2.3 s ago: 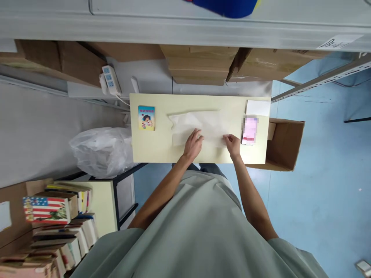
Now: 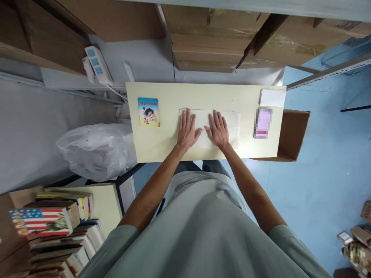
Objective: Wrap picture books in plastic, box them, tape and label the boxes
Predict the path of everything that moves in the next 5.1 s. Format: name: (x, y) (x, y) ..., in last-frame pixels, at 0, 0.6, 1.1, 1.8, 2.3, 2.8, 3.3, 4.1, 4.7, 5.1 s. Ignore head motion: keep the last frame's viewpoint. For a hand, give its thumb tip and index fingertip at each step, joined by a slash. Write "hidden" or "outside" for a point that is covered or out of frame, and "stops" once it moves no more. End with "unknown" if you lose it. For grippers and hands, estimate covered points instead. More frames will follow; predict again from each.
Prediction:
translucent white plastic sheet: (209, 129) (209, 129) (209, 129) (209, 129) (209, 129) (209, 128) (203, 126) (204, 129) (202, 130) (201, 128)
small blue and yellow picture book: (148, 112) (139, 110) (158, 118) (228, 130) (226, 130) (225, 130) (222, 127) (219, 128) (207, 133) (204, 131)
left hand: (203, 129)/(197, 115) (152, 122)/(142, 116) (154, 120)/(149, 123) (213, 133)/(211, 134) (212, 132)/(209, 134) (212, 132)/(210, 133) (215, 134)/(211, 130) (225, 134)/(223, 132) (199, 138)/(206, 140) unknown
right hand: (206, 127)/(210, 114) (156, 134)/(156, 120) (161, 132)/(169, 119) (224, 133)/(223, 136) (229, 132)/(230, 131) (233, 125)/(232, 126) (217, 123)/(215, 124) (222, 124)/(217, 127) (210, 119)/(212, 118) (211, 116)/(212, 117)

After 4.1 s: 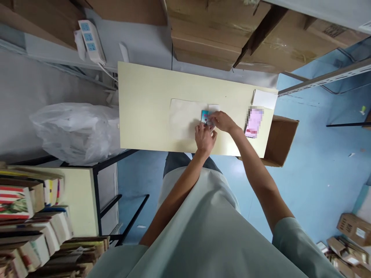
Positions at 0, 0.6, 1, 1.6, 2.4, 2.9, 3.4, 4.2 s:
translucent white plastic sheet: (194, 120) (192, 122) (192, 120) (195, 114) (192, 112) (187, 112) (156, 97) (140, 98)
small blue and yellow picture book: (208, 120) (198, 123) (196, 123) (199, 119) (192, 113) (188, 112) (156, 98) (140, 98)
left hand: (215, 130)/(213, 128) (189, 130)/(196, 134) unknown
right hand: (213, 119)/(209, 122) (202, 113)/(204, 112) (203, 110)/(204, 112) (205, 111)/(200, 107) (194, 111)/(191, 101) (194, 124)/(198, 116) (166, 114)/(167, 103) (121, 133)/(125, 124)

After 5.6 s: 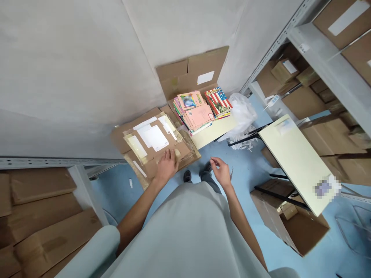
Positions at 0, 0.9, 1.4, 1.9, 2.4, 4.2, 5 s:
small cardboard box with white labels: (152, 142) (159, 126) (293, 156) (319, 168) (326, 160) (326, 151) (323, 151)
left hand: (176, 160)/(172, 150) (172, 141)/(163, 140) (304, 163)/(280, 152) (328, 168)/(311, 159) (321, 151)/(313, 147) (318, 148)/(312, 147) (313, 146)/(317, 137)
right hand: (211, 160)/(209, 159) (232, 155)/(227, 151) (328, 174)/(314, 168) (340, 189)/(329, 186) (343, 178)/(334, 176) (343, 162)/(328, 159) (346, 163)/(329, 159)

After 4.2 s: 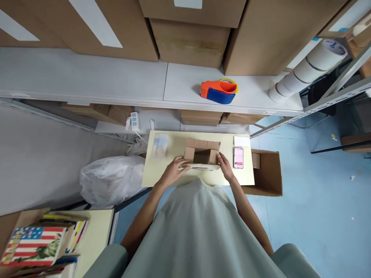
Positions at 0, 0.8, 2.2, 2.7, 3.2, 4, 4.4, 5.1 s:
small cardboard box with white labels: (202, 154) (199, 161) (201, 158) (194, 154) (200, 162) (202, 159) stops
orange and blue tape dispenser: (219, 91) (219, 91) (219, 91) (219, 91) (219, 91) (219, 91) (219, 91) (214, 98)
left hand: (189, 166)/(189, 162) (189, 161)/(184, 147) (190, 153)/(188, 150) (183, 151)/(178, 144) (188, 158)/(185, 150) (191, 155)/(190, 147) (192, 139)/(195, 135) (190, 120)/(193, 111)
right hand: (218, 154)/(215, 150) (220, 155)/(213, 154) (214, 154)/(217, 146) (206, 149)/(209, 140) (212, 159)/(213, 152) (215, 156)/(216, 151) (221, 137)/(225, 127) (207, 106)/(216, 100)

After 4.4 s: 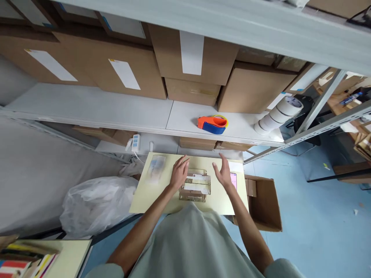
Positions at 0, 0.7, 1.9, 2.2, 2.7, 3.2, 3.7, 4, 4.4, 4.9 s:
orange and blue tape dispenser: (212, 124) (209, 129) (196, 185) (192, 193) (200, 184) (201, 182) (204, 184) (210, 185) (218, 188) (237, 191)
left hand: (188, 164)/(191, 160) (187, 148)/(190, 140) (174, 182)/(177, 184) (175, 187)/(179, 190) (177, 181)/(179, 185) (184, 180)/(184, 179) (189, 180)/(187, 181) (188, 181)/(188, 181) (191, 182)/(192, 181) (187, 184)/(185, 184)
right hand: (214, 163)/(219, 154) (203, 136)/(211, 131) (193, 195)/(198, 180) (187, 198)/(200, 197) (192, 188)/(206, 187) (193, 186)/(207, 185) (197, 188)/(210, 188) (203, 189)/(215, 190) (212, 191)/(223, 193) (232, 195)/(242, 197)

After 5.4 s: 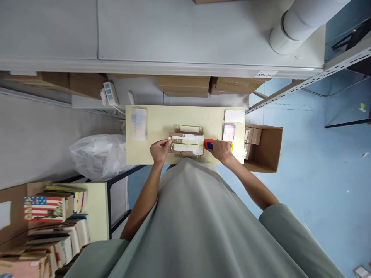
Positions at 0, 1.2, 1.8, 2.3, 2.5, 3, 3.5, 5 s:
small cardboard box with white labels: (188, 141) (188, 141) (178, 144) (178, 144) (178, 143) (182, 130) (182, 135) (180, 134)
orange and blue tape dispenser: (216, 145) (174, 35) (176, 39) stops
left hand: (170, 140)/(170, 140) (102, 59)/(108, 39) (164, 146)/(162, 145) (161, 145)/(162, 144) (158, 146)/(161, 145) (162, 147)/(165, 146) (163, 132)/(162, 125) (156, 136)/(157, 135)
right hand: (208, 150)/(214, 149) (171, 49)/(177, 34) (184, 145)/(192, 140) (188, 145)/(191, 143) (190, 146)/(191, 142) (191, 147)/(194, 143) (191, 132)/(197, 129) (192, 140)/(198, 140)

